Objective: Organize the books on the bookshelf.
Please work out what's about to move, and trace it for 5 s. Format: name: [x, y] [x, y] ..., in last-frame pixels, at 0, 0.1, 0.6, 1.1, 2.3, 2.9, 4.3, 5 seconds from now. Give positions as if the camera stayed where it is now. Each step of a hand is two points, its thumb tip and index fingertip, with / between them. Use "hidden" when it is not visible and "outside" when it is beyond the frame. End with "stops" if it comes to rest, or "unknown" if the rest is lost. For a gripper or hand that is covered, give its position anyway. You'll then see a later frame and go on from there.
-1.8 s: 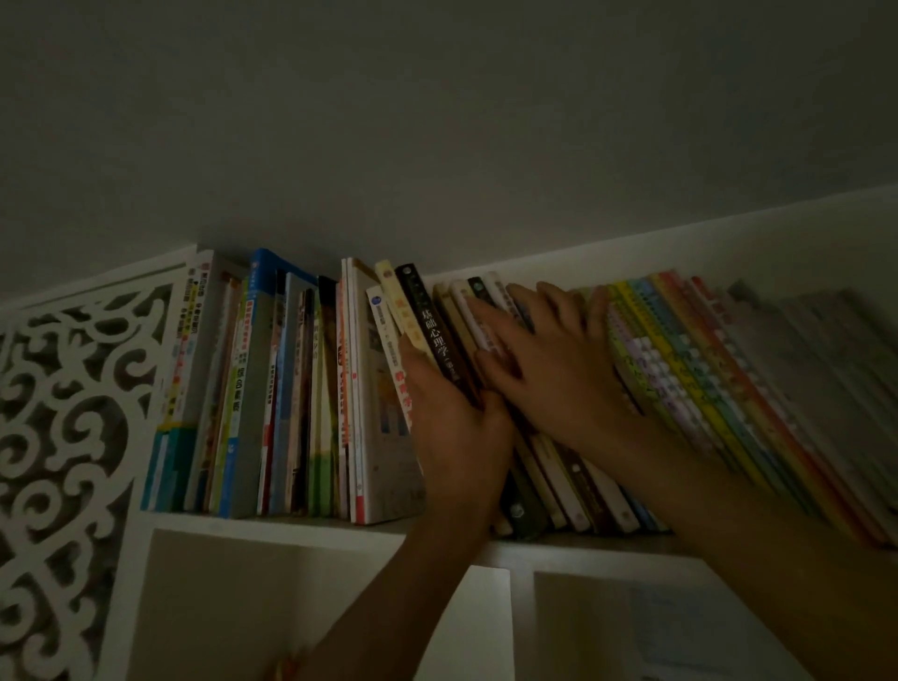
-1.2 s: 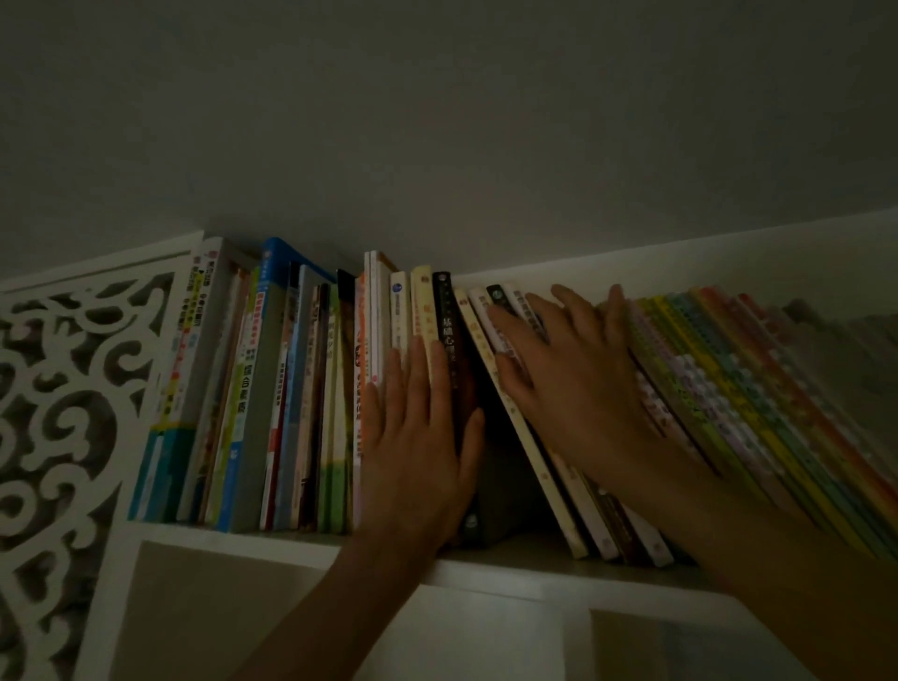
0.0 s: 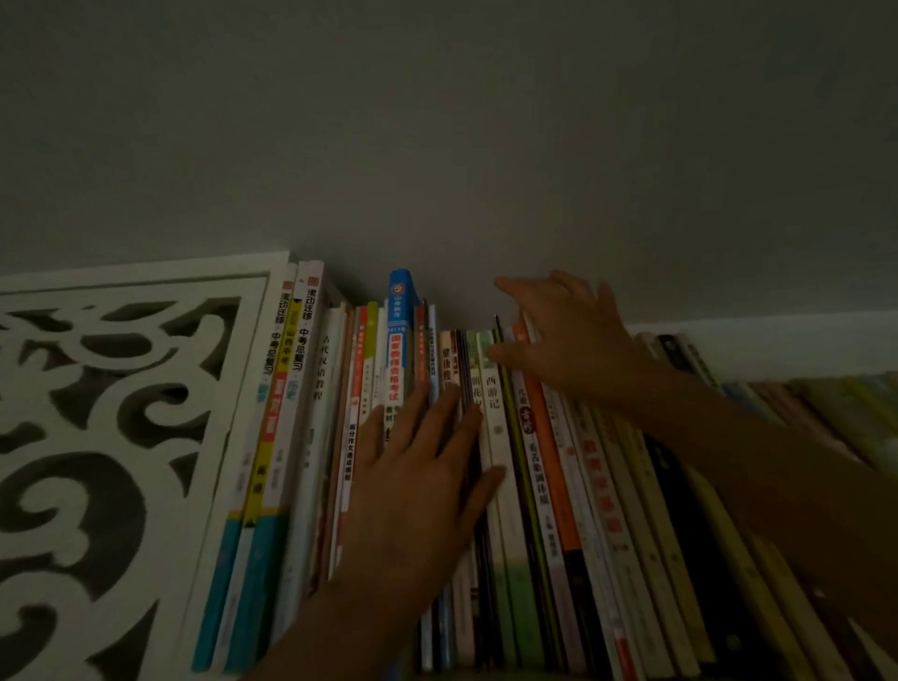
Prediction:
pair of white magazines with red spine mark: [578, 491] [578, 491] [578, 491] [584, 426] [572, 446] [294, 416] [379, 420] [432, 409]
left hand: [496, 465]/[466, 419] [494, 469]/[468, 425] [483, 382]/[501, 368] [636, 435]/[574, 360] [615, 486]/[559, 391] [261, 403]/[206, 252] [360, 411]/[362, 303] [425, 433]/[405, 356]
right hand: [482, 339]/[496, 266] [486, 341]/[502, 273] [600, 321]/[538, 283] [590, 306]/[535, 272] [587, 404]/[568, 362] [448, 463]/[436, 411] [474, 433]/[448, 425] [496, 431]/[470, 423]

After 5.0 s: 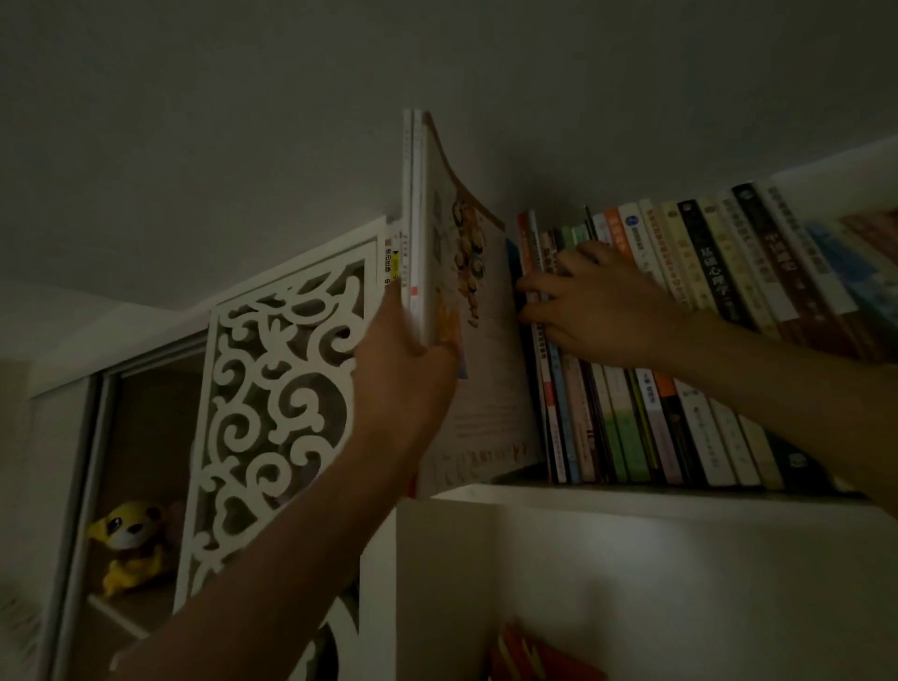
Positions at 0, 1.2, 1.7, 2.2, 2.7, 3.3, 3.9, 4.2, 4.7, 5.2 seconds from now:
pair of white magazines with red spine mark: [463, 309] [501, 357] [502, 359] stops
blue and grey exam textbook: [519, 302] [519, 302] [519, 302] [519, 302] [519, 302] [478, 345] [464, 342] [445, 327] [388, 326] [261, 338]
left hand: [455, 325]/[434, 277] [520, 380]/[485, 308] [524, 395]/[484, 312] [514, 400]/[476, 314] [502, 346]/[464, 275] [492, 334]/[464, 280] [485, 351]/[460, 315] [451, 341]/[428, 299] [371, 348]/[295, 230] [234, 381]/[143, 238]
right hand: [545, 321]/[533, 319] [545, 320]/[516, 305] [534, 350]/[519, 315] [527, 340]/[515, 309] [494, 237]/[503, 200] [496, 245]/[479, 213] [472, 261]/[475, 206] [473, 260]/[476, 209] [478, 366]/[455, 287] [439, 394]/[436, 380]

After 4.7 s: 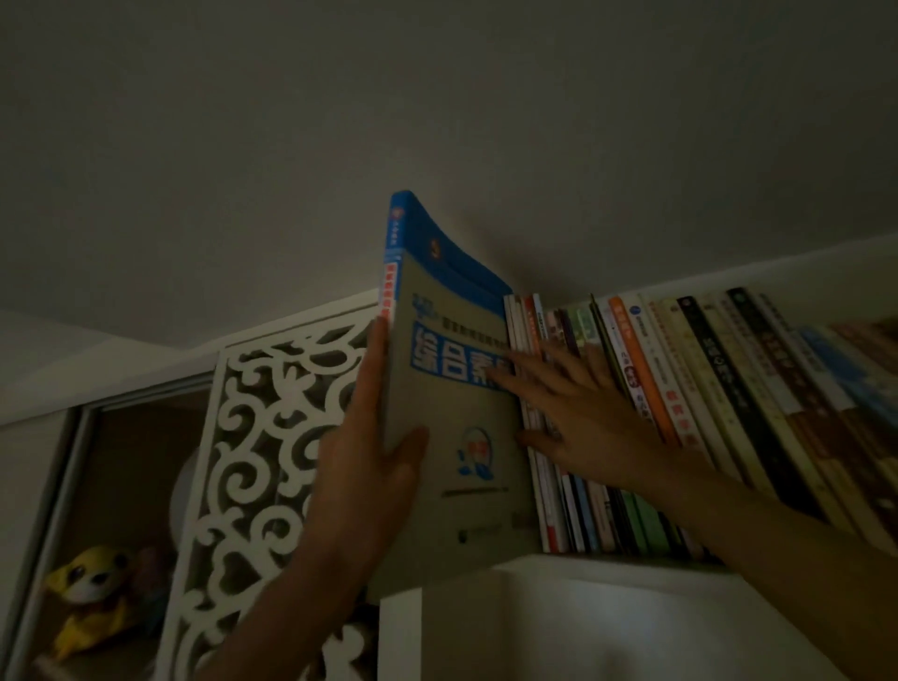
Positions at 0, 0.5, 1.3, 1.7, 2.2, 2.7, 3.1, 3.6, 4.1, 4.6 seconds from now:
blue and grey exam textbook: [449, 400] [341, 416] [346, 439] [366, 422] [372, 436] [426, 415] [417, 440] [465, 411] [463, 406] [464, 416]
left hand: [429, 419]/[373, 310] [304, 453]/[243, 320] [298, 464]/[229, 357] [313, 447]/[242, 324] [324, 448]/[260, 334] [378, 429]/[318, 310] [366, 454]/[298, 348] [426, 433]/[373, 328] [462, 432]/[416, 364] [452, 406]/[418, 356]
right hand: [514, 430]/[494, 355] [469, 454]/[461, 438] [468, 432]/[458, 423] [456, 439]/[475, 420] [480, 459]/[485, 420] [484, 453]/[487, 423] [484, 451]/[488, 419] [489, 440]/[493, 419] [488, 436]/[495, 419] [479, 437]/[495, 422]

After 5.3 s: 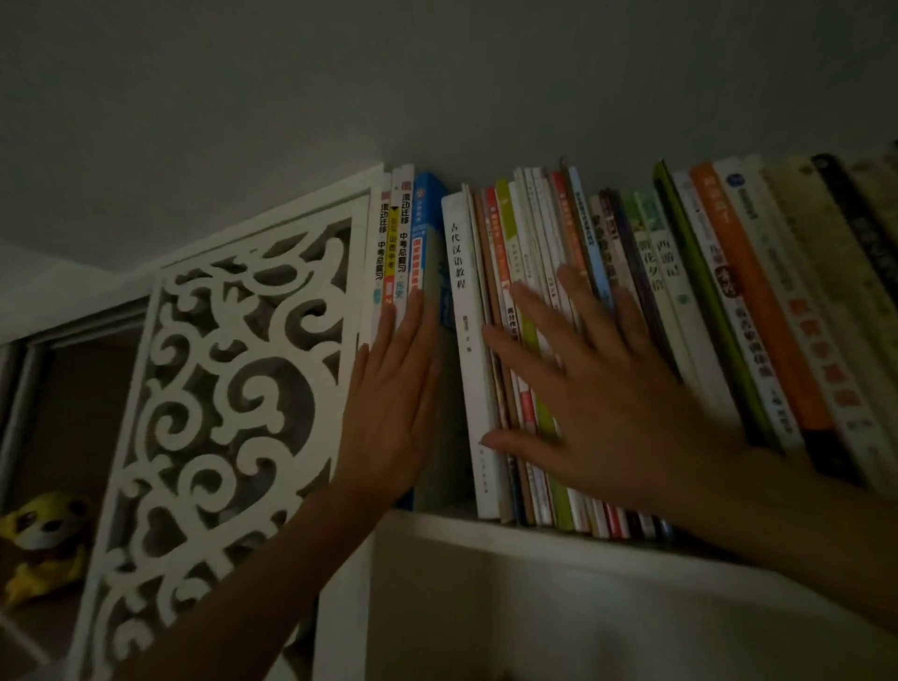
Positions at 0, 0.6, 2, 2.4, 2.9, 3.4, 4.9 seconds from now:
blue and grey exam textbook: [428, 330] [359, 314] stops
thin white booklet with calligraphy and photo cover: hidden [510, 348] [510, 348] [514, 354] [485, 324] [488, 313] [381, 340]
left hand: [442, 360]/[431, 295] [476, 376]/[467, 306] [488, 213]/[500, 176] [479, 199]/[507, 184] [494, 183]/[483, 163] [506, 290]/[505, 265] [354, 399]/[271, 255]
right hand: [483, 425]/[499, 326] [493, 389]/[508, 314] [497, 219]/[499, 197] [499, 212]/[505, 199] [496, 214]/[511, 188] [559, 347]/[548, 288] [599, 380]/[593, 342]

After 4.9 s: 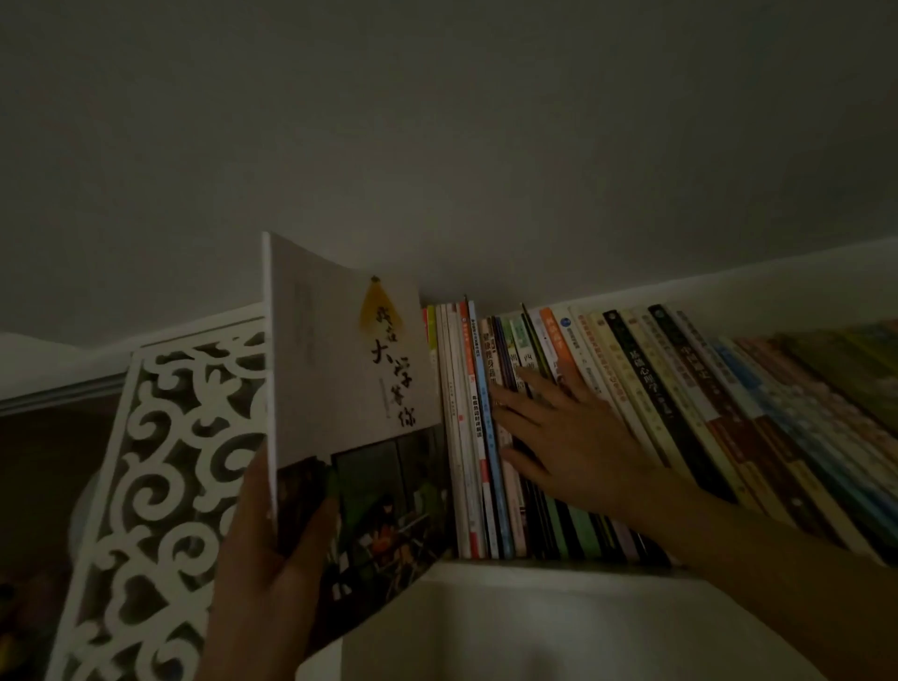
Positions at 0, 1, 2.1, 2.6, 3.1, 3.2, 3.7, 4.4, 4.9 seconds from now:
thin white booklet with calligraphy and photo cover: [358, 442] [298, 454] [343, 404] [383, 421] [386, 416] [388, 415] [389, 417] [392, 442] [392, 442]
left hand: [342, 481]/[298, 405] [270, 499]/[225, 416] [316, 436]/[307, 356] [410, 451]/[369, 401] [392, 451]/[369, 401] [393, 433]/[378, 380] [398, 376]/[373, 331] [402, 346]/[399, 323] [397, 308]/[399, 299]
right hand: [506, 449]/[506, 418] [423, 463]/[404, 420] [443, 424]/[404, 406] [443, 420]/[405, 411] [442, 434]/[416, 408] [443, 436]/[416, 409] [434, 441]/[409, 414] [455, 396]/[440, 368] [478, 323]/[465, 281]

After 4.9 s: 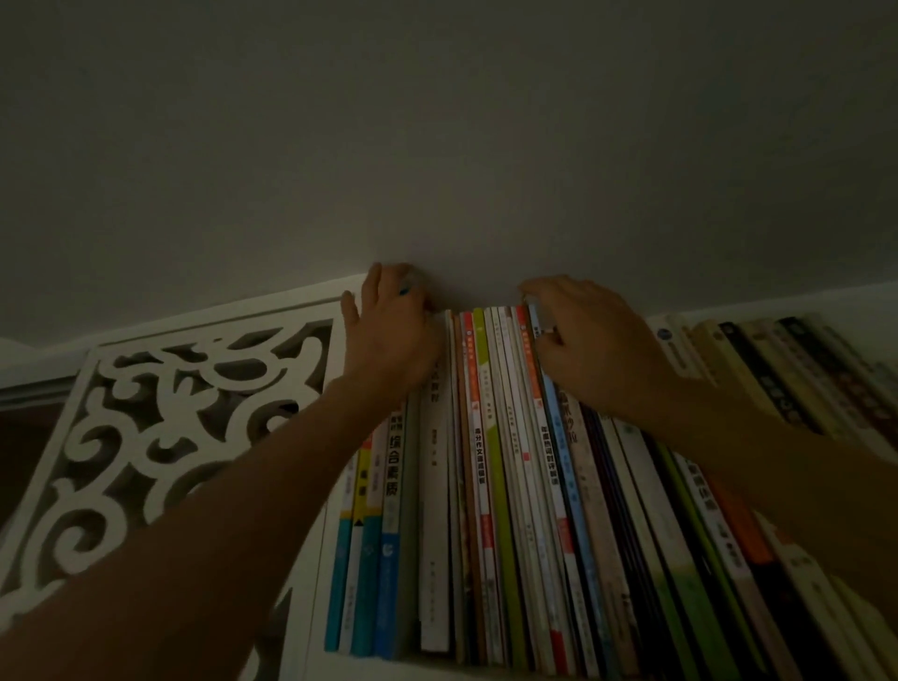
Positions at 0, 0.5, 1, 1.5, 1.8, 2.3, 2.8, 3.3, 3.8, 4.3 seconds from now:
left hand: [429, 310]/[430, 301] [446, 341]/[440, 294] [456, 325]/[453, 289] [470, 329]/[462, 294] [467, 312]/[453, 291] [480, 405]/[470, 350] [547, 544]/[507, 466] [600, 543]/[543, 444] [594, 516]/[547, 451] [728, 586]/[616, 453]
right hand: [543, 330]/[520, 280] [519, 308]/[501, 286] [508, 311]/[480, 276] [506, 320]/[470, 321] [481, 341]/[490, 294] [522, 431]/[541, 292] [561, 441]/[574, 377] [515, 346]/[510, 287] [579, 290]/[565, 282] [603, 351]/[564, 301]

